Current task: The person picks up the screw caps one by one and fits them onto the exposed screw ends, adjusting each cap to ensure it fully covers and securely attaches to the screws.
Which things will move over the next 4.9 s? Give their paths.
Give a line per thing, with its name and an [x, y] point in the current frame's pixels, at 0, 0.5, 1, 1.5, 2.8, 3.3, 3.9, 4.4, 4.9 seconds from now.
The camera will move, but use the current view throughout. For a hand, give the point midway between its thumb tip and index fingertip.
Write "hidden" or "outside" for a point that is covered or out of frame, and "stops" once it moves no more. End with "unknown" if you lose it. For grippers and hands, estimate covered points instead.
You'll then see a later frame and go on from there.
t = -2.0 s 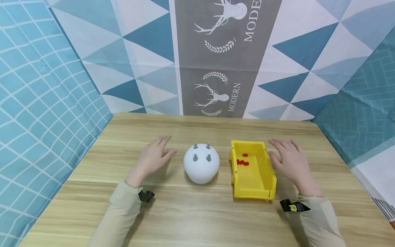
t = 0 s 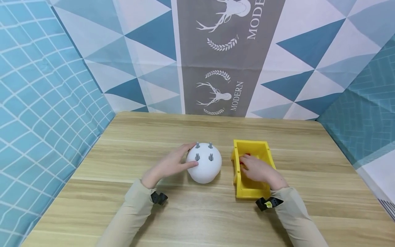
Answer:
small red screw cap: hidden hidden [242, 162] [242, 164] [242, 146] [233, 143] [220, 140] [212, 138] [206, 139]
right hand: [236, 166] [237, 164] [237, 164] [240, 166] [240, 147] [230, 143] [216, 140] [209, 139] [203, 139]

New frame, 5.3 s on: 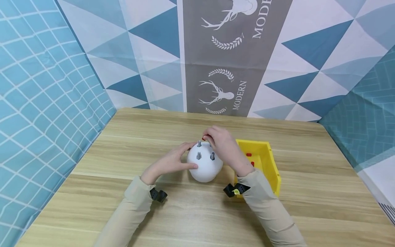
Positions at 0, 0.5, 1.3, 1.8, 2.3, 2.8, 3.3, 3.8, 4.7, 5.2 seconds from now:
right hand: [200, 138] [196, 139] [195, 140] [194, 140] [194, 141] [194, 144] [193, 144] [193, 144] [196, 140] [203, 138]

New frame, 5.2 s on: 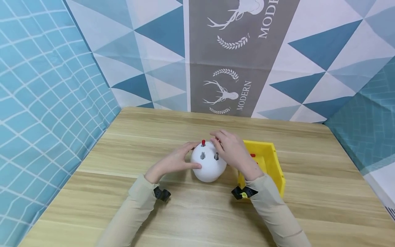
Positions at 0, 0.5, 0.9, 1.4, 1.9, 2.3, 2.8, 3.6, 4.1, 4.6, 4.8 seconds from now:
small red screw cap: hidden [256, 183] [256, 183] [256, 183] [256, 183] [256, 183] [256, 183] [253, 179] [251, 176] stops
right hand: [207, 138] [223, 140] [234, 144] [244, 152] [248, 167] [252, 173] [252, 178] stops

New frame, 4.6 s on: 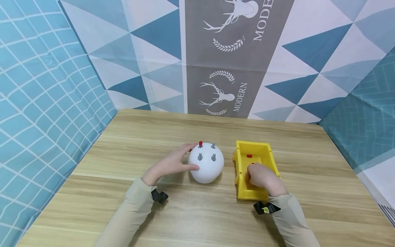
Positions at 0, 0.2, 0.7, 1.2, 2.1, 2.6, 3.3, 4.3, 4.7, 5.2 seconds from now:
small red screw cap: [249, 176] [249, 176] [250, 175] [251, 172] [250, 166] [245, 156] [229, 145] [215, 142] [214, 141] hidden
right hand: [249, 181] [248, 181] [249, 179] [248, 174] [246, 165] [241, 156] [225, 146] [212, 142] stops

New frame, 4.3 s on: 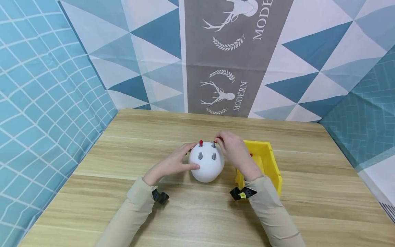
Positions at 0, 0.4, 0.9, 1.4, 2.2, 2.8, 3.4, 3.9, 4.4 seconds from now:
right hand: [212, 141] [210, 141] [209, 140] [209, 142] [208, 144] [207, 145] [207, 143] [220, 143] [234, 141]

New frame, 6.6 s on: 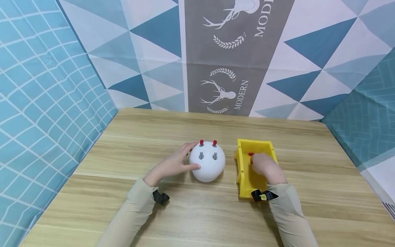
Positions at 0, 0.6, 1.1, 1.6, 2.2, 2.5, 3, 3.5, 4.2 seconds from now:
small red screw cap: [252, 162] [252, 161] [252, 158] [251, 156] [251, 159] [249, 158] [247, 156] [242, 149] [230, 147]
right hand: [252, 167] [251, 166] [249, 161] [249, 159] [249, 158] [248, 157] [245, 155] [240, 149] [226, 149]

